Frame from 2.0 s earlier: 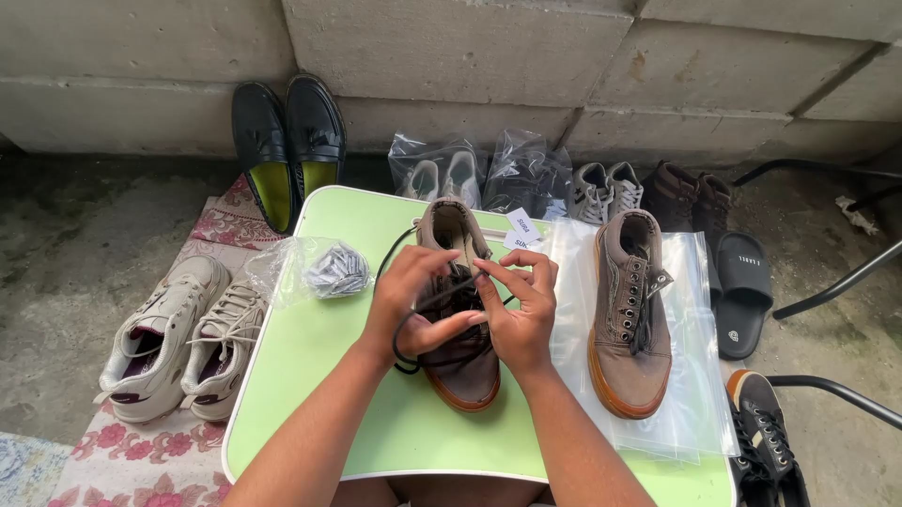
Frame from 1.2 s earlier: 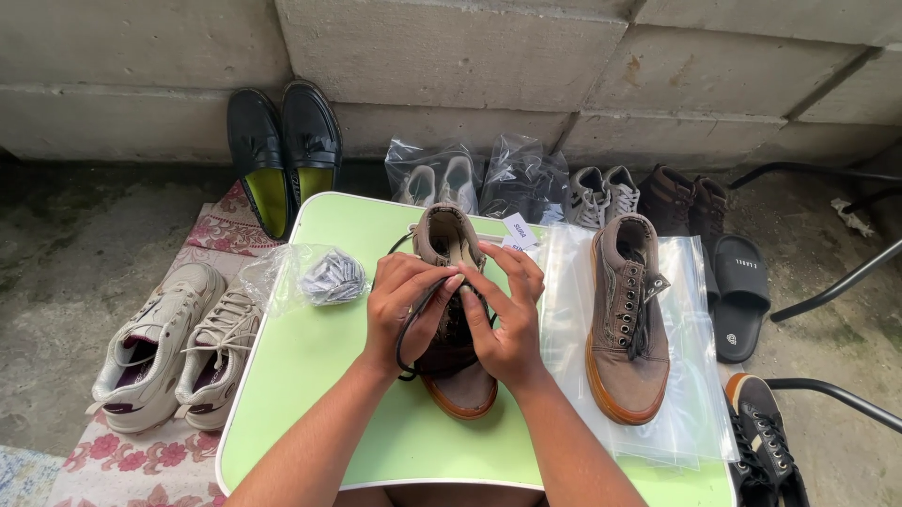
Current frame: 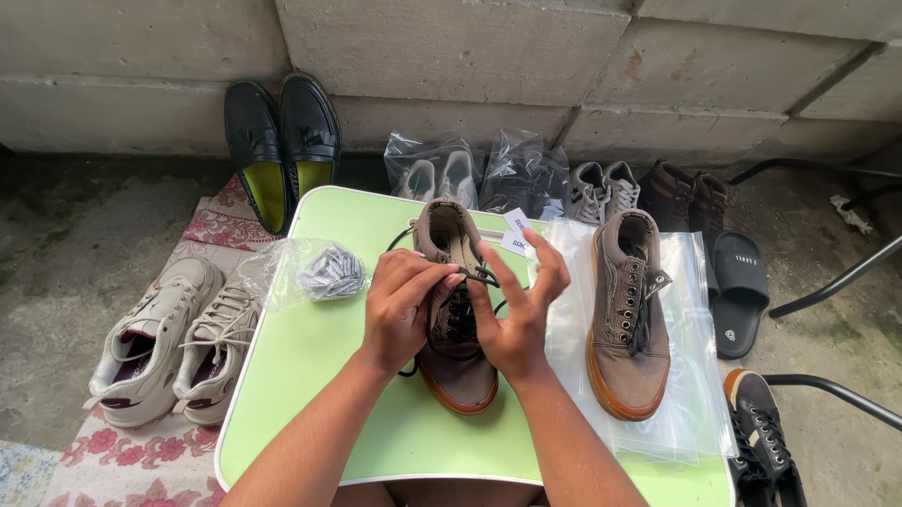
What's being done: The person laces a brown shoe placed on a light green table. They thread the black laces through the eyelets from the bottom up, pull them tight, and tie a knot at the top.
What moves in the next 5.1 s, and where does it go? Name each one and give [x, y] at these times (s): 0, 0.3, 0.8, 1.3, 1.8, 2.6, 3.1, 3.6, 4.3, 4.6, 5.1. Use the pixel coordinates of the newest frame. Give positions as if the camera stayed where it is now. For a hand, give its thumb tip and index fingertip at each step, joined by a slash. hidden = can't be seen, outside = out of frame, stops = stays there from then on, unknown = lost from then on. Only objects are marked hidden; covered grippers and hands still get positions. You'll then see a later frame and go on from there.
left hand: [458, 271]/[458, 267] [459, 273]/[458, 270] [459, 280]/[460, 277] [460, 284]/[462, 280] [450, 278]/[453, 273] [461, 286]/[462, 281] [445, 273]/[439, 292] [456, 286]/[438, 297] [453, 277]/[438, 283] [445, 265]/[433, 290] [435, 281]/[450, 275]
right hand: [465, 277]/[476, 245] [473, 279]/[470, 280] [464, 288]/[460, 279] [468, 290]/[464, 285] [493, 278]/[507, 244] [453, 288]/[457, 278] [539, 287]/[533, 312] [473, 273]/[482, 277] [480, 271]/[468, 277] [497, 264]/[479, 284] [484, 263]/[485, 248]

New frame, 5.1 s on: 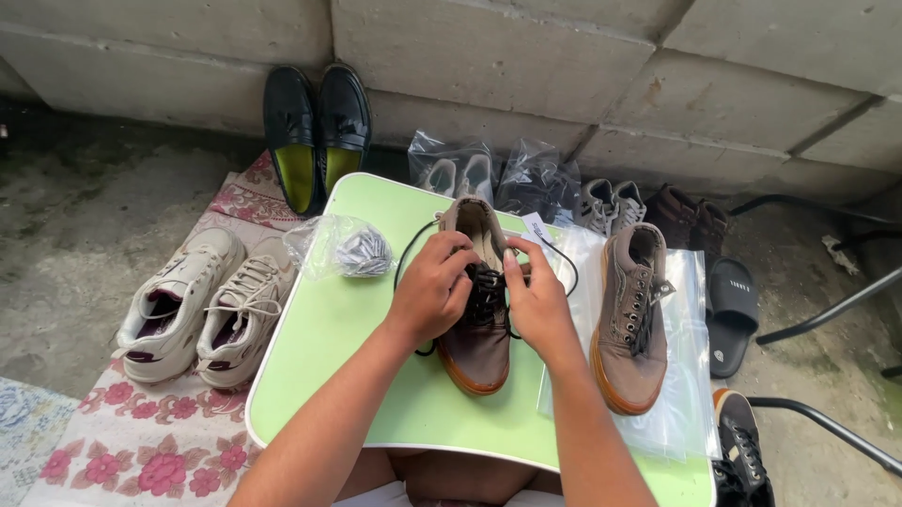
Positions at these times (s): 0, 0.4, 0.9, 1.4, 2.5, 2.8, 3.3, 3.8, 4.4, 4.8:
left hand: [464, 267]/[477, 264] [471, 281]/[473, 263] [481, 366]/[488, 347] [500, 301]/[457, 287] [500, 259]/[497, 256] [498, 265]/[501, 260] [503, 262]/[495, 271] [479, 245]/[465, 277] [485, 254]/[469, 281] [487, 257]/[475, 278]
right hand: [508, 257]/[507, 244] [515, 288]/[516, 310] [512, 340]/[514, 343] [522, 281]/[517, 279] [515, 270]/[516, 244] [493, 273]/[495, 263] [484, 287]/[492, 280] [501, 277]/[497, 277] [511, 272]/[513, 248] [524, 265]/[518, 269]

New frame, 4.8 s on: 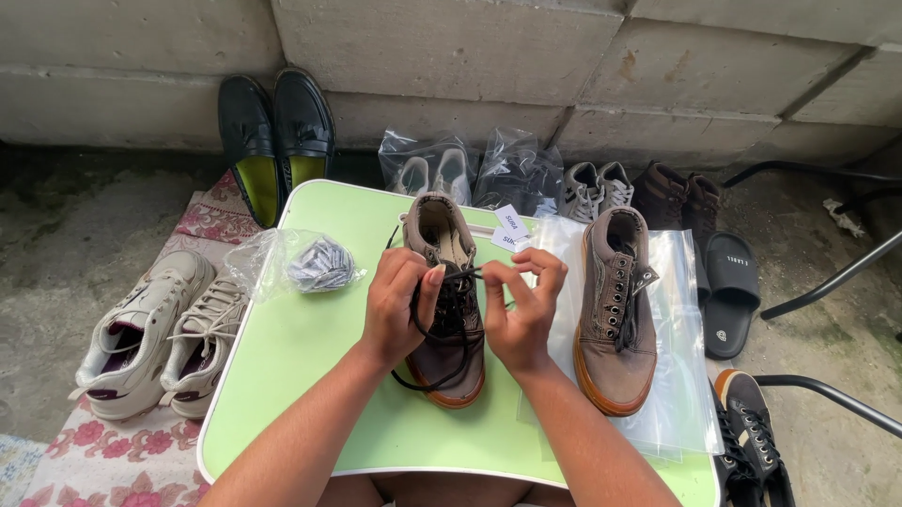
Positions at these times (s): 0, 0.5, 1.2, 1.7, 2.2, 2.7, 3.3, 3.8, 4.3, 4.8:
black shoelace: [452, 294] [451, 293] [452, 293] [451, 293] [451, 292] [449, 297] [451, 301] [444, 292] [424, 291] [423, 288]
left hand: [440, 265]/[431, 288] [437, 262]/[430, 282] [445, 267]/[433, 283] [446, 265]/[433, 282] [439, 263]/[429, 281] [444, 269]/[435, 287] [463, 276]/[467, 256] [416, 255]/[421, 248] [426, 256]/[411, 263] [421, 254]/[413, 261]
right hand: [485, 268]/[480, 272] [484, 268]/[480, 276] [474, 267]/[482, 244] [475, 263]/[482, 242] [477, 265]/[475, 265] [468, 282]/[467, 288] [470, 281]/[476, 292] [466, 291]/[460, 267] [431, 290]/[431, 263] [430, 288]/[427, 260]

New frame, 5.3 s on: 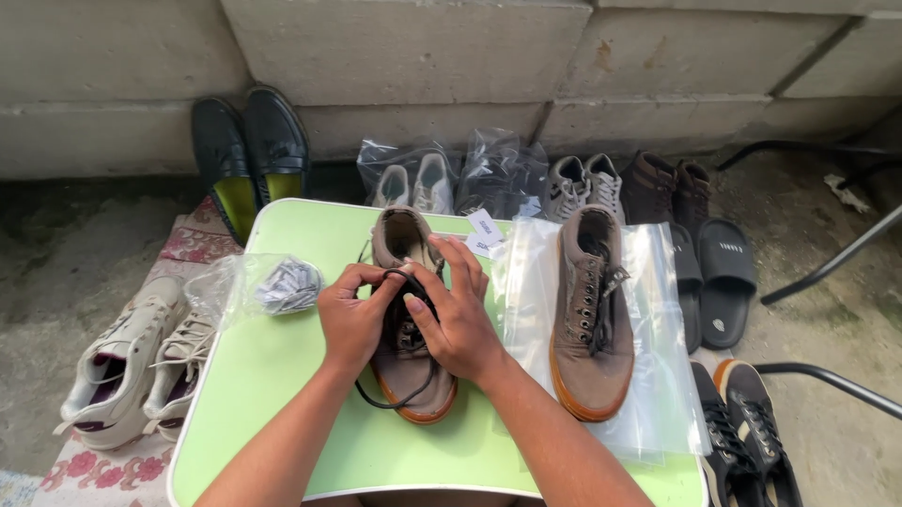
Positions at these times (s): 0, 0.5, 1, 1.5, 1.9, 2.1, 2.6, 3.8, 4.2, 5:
black shoelace: [403, 300] [422, 297] [422, 301] [424, 301] [424, 301] [423, 301] [426, 301] [432, 312] [432, 308] [427, 313]
left hand: [404, 275]/[392, 282] [413, 268]/[412, 269] [421, 268]/[408, 282] [420, 265]/[406, 289] [423, 271]/[411, 277] [419, 269]/[411, 278] [417, 273]/[413, 281] [439, 289]/[437, 287] [434, 285]/[431, 286] [432, 291]/[430, 297]
right hand: [406, 299]/[402, 263] [441, 289]/[421, 264] [435, 284]/[419, 251] [441, 271]/[423, 261] [429, 279]/[422, 261] [427, 280]/[422, 262] [425, 277]/[426, 269] [450, 291]/[448, 291] [449, 287]/[460, 271] [434, 298]/[437, 302]

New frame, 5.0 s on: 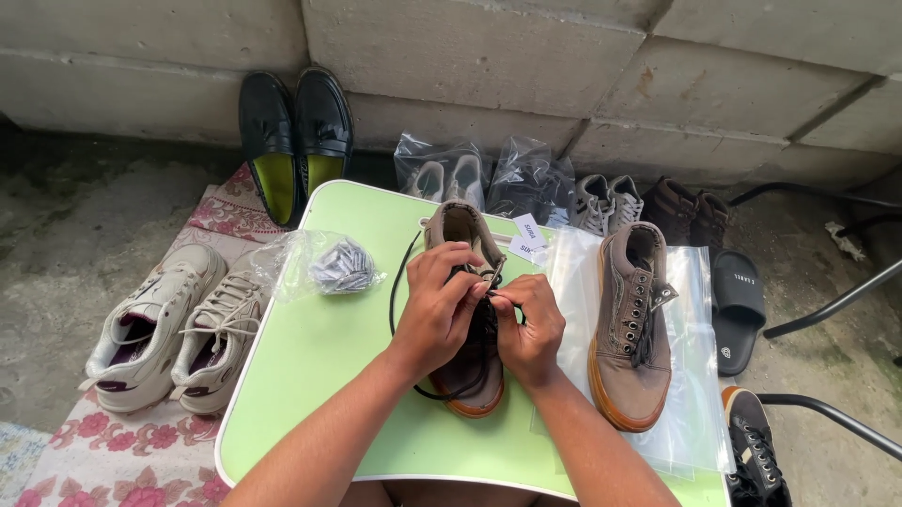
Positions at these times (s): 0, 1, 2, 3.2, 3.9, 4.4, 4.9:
right hand: [492, 292]/[491, 296] [506, 275]/[504, 259] [491, 280]/[492, 285] [492, 280]/[487, 264] [515, 272]/[509, 278] stops

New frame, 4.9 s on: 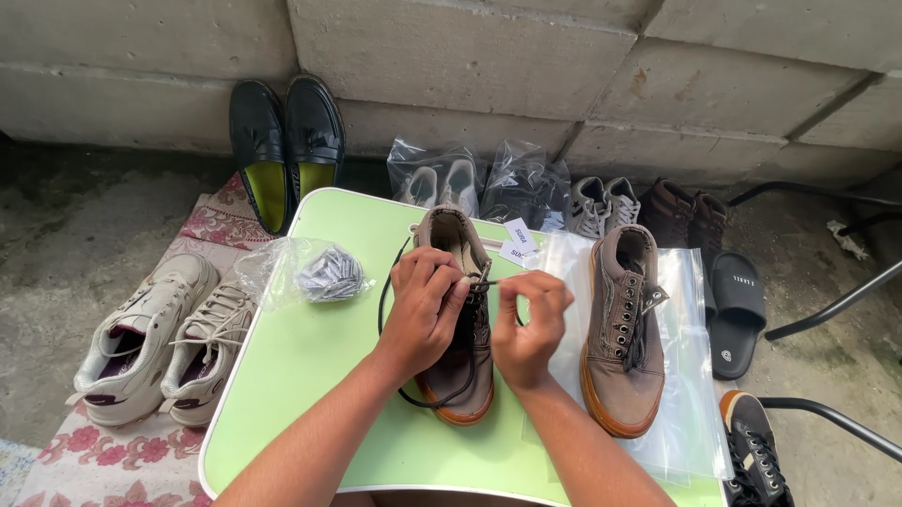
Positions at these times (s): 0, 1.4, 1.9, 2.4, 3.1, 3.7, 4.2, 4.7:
left hand: [469, 282]/[465, 290] [437, 266]/[452, 263] [460, 279]/[473, 278] [470, 281]/[466, 281] stops
right hand: [501, 279]/[499, 284] [487, 272]/[479, 275] [482, 278]/[483, 289] stops

